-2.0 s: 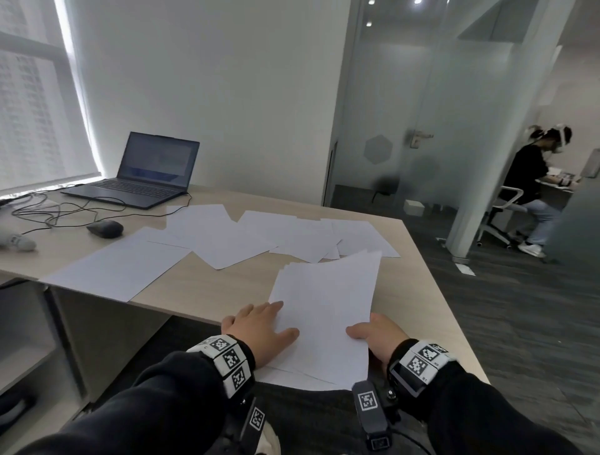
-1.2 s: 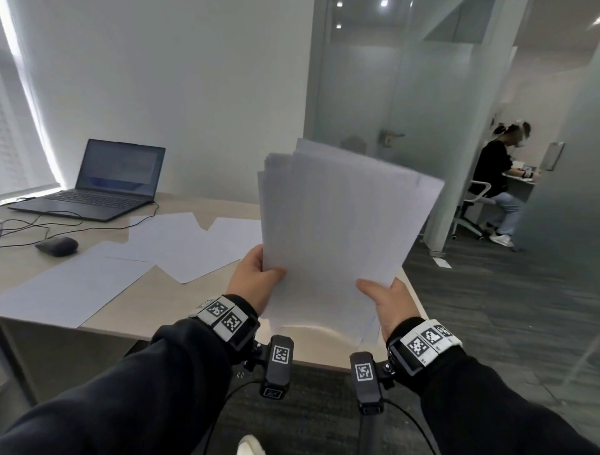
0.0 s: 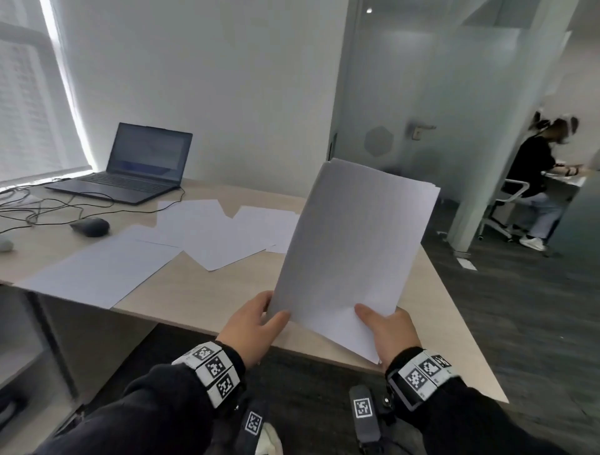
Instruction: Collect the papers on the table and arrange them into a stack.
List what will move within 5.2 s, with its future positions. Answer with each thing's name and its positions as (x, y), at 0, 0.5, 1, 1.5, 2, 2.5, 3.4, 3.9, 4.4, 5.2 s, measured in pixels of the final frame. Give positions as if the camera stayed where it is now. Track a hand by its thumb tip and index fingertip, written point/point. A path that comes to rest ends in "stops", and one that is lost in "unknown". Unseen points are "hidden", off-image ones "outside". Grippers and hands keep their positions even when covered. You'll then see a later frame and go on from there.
stack of white paper: (354, 255) (338, 264) (341, 263) (344, 260) (343, 261) (325, 277) (323, 326) (307, 327) (322, 303) (361, 251)
white paper sheet: (101, 267) (101, 267) (101, 267) (91, 265) (74, 268) (104, 291) hidden hidden hidden hidden
white paper sheet: (214, 240) (214, 240) (208, 246) (167, 267) (149, 271) (177, 264) hidden hidden hidden hidden
left hand: (288, 309)/(287, 296) (228, 302)/(211, 273) (223, 298)/(215, 275) (148, 328)/(144, 290) (72, 302)/(103, 282) (165, 296)/(148, 308) (348, 403)/(330, 375) (266, 349)/(248, 315) (277, 327)/(257, 299) (317, 298)/(314, 277)
right hand: (357, 304)/(360, 306) (328, 297)/(327, 298) (327, 298)/(327, 300) (326, 299)/(327, 300) (327, 300)/(328, 302) (332, 308)/(329, 302) (388, 312)/(347, 342) (362, 360)/(350, 346) (371, 354)/(362, 329) (385, 318)/(384, 308)

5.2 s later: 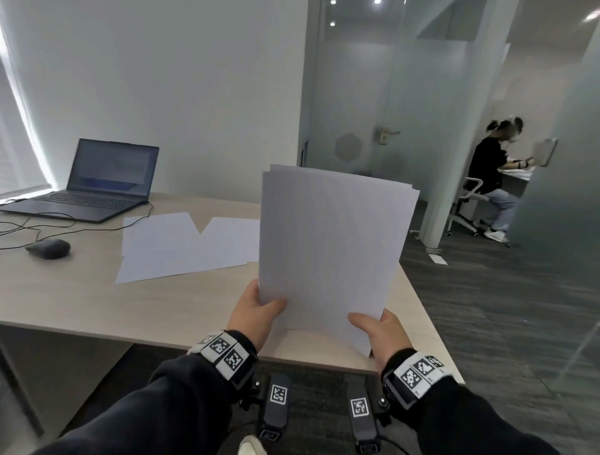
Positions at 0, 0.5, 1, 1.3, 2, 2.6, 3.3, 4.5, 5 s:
stack of white paper: (330, 253) (327, 246) (318, 240) (324, 301) (335, 334) stops
white paper sheet: (183, 260) (183, 260) (183, 260) (183, 260) (183, 260) (183, 260) (184, 261) (180, 276) (176, 287)
white paper sheet: (232, 235) (232, 235) (232, 235) (232, 235) (232, 235) (232, 235) (232, 235) (208, 243) (200, 252)
white paper sheet: (278, 243) (278, 243) (278, 243) (278, 243) (278, 243) (278, 243) (261, 246) (213, 261) (202, 272)
white paper sheet: (331, 247) (331, 247) (331, 247) (331, 247) (331, 247) (331, 247) (260, 215) (204, 217) (191, 220)
left hand: (284, 302)/(280, 282) (273, 300)/(277, 291) (263, 280)/(269, 266) (274, 307)/(273, 286) (260, 298)/(265, 302) (177, 244)/(185, 238) (173, 248)/(177, 251) (150, 251)/(145, 243) (152, 266)/(150, 269)
right hand: (349, 315)/(349, 306) (332, 303)/(330, 301) (329, 270)/(322, 273) (351, 311)/(344, 305) (362, 277)/(357, 283) (309, 235)/(308, 239) (268, 238)/(278, 244) (226, 258)/(234, 237) (216, 275)/(222, 255)

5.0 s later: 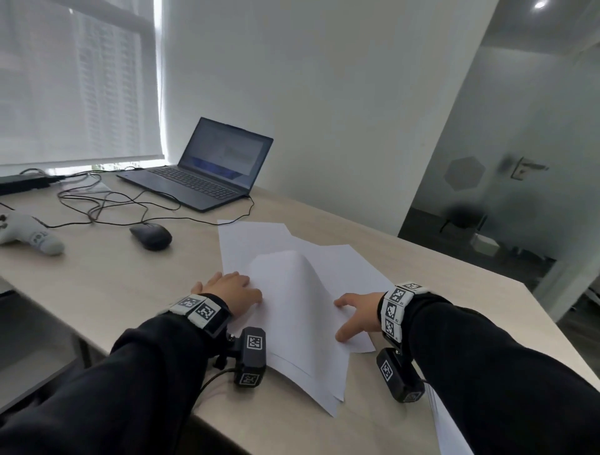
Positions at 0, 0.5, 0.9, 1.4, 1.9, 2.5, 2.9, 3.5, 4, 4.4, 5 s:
white paper sheet: (253, 241) (253, 241) (253, 241) (253, 241) (253, 241) (253, 241) (253, 241) (253, 241) (255, 260) (258, 257) (247, 285)
white paper sheet: (277, 333) (272, 374) (267, 389) (240, 403) (237, 415) (255, 426) (264, 429) (186, 417) (49, 432) (56, 434) (55, 450)
white paper sheet: (305, 281) (308, 298) (301, 302) (310, 293) (317, 285) (317, 285) (317, 285) (317, 285) (317, 285) (317, 285) (317, 311)
white paper sheet: (314, 324) (327, 371) (320, 390) hidden hidden hidden hidden hidden hidden hidden hidden
white paper sheet: (354, 277) (370, 306) (371, 310) (372, 324) (357, 340) (355, 343) hidden hidden hidden hidden hidden
left hand: (255, 297)/(250, 296) (247, 347)/(242, 308) (217, 333)/(223, 330) (222, 419)/(219, 427) (170, 450)/(174, 432) (181, 432)/(180, 431) (193, 450)/(195, 440) (86, 453)/(105, 420) outside outside outside
right hand: (336, 338)/(338, 302) (348, 387)/(347, 339) (347, 407)/(348, 359) (330, 405)/(338, 354) (333, 404)/(336, 365) (334, 413)/(339, 370) (329, 405)/(339, 362) (279, 353)/(287, 344) (193, 343)/(218, 300) (174, 347)/(211, 307) (184, 439)/(209, 359)

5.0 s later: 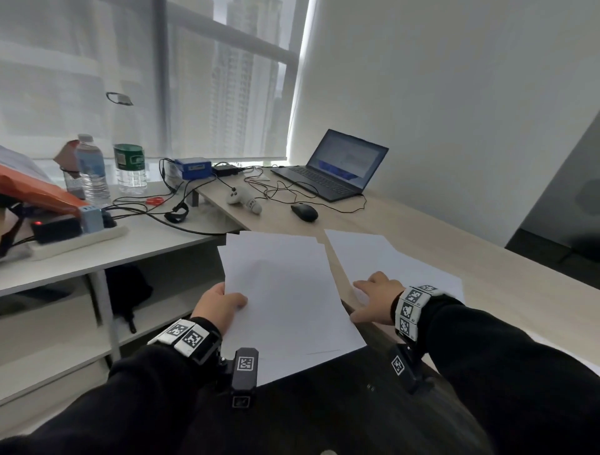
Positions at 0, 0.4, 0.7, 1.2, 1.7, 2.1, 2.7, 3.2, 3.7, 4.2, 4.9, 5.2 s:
stack of white paper: (567, 355) (567, 355) (567, 355) (567, 355) (567, 355) (567, 355) outside outside outside outside outside outside
white paper sheet: (364, 258) (362, 268) (370, 269) (345, 293) hidden hidden hidden hidden hidden hidden hidden hidden
white paper sheet: (284, 305) (281, 310) (288, 311) (329, 315) (376, 322) (417, 298) outside hidden hidden hidden hidden hidden
white paper sheet: (427, 280) (428, 291) (439, 298) (391, 300) hidden hidden hidden hidden hidden hidden hidden hidden
left hand: (242, 302)/(246, 291) (238, 307)/(242, 298) (244, 310)/(247, 300) (311, 307)/(311, 303) (344, 330)/(342, 317) (372, 317)/(383, 288) (557, 401)/(547, 378) outside outside outside outside outside
right hand: (351, 316)/(357, 285) (362, 325)/(372, 313) (388, 293)/(393, 301) (347, 341)/(349, 338) (359, 352)/(354, 343) (497, 318)/(502, 311) outside outside outside outside outside outside

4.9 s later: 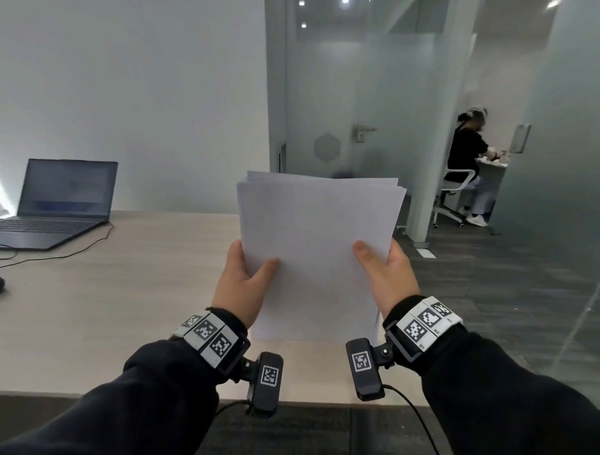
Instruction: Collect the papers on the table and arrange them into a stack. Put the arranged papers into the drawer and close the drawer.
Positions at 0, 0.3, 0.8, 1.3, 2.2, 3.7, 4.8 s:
stack of white paper: (317, 258) (314, 260) (316, 261) (314, 265) (224, 310) hidden hidden
left hand: (273, 259)/(261, 244) (271, 236)/(260, 208) (255, 169)/(264, 188) (279, 231)/(269, 229) (172, 392)/(173, 377) unknown
right hand: (357, 240)/(361, 229) (351, 221)/(356, 210) (383, 170)/(375, 204) (345, 249)/(347, 245) (253, 347)/(257, 343) unknown

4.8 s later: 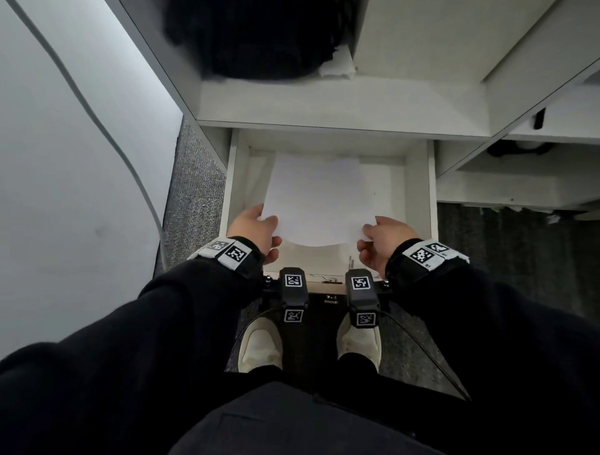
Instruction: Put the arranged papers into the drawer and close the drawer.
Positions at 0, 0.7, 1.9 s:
stack of white paper: (317, 200) (320, 219) hidden
white drawer with wooden front: (326, 216) (326, 216) (336, 157)
left hand: (272, 217)/(266, 204) (277, 213)/(284, 214) (297, 189)/(281, 165)
right hand: (372, 234)/(371, 223) (368, 236)/(364, 236) (381, 186)/(380, 171)

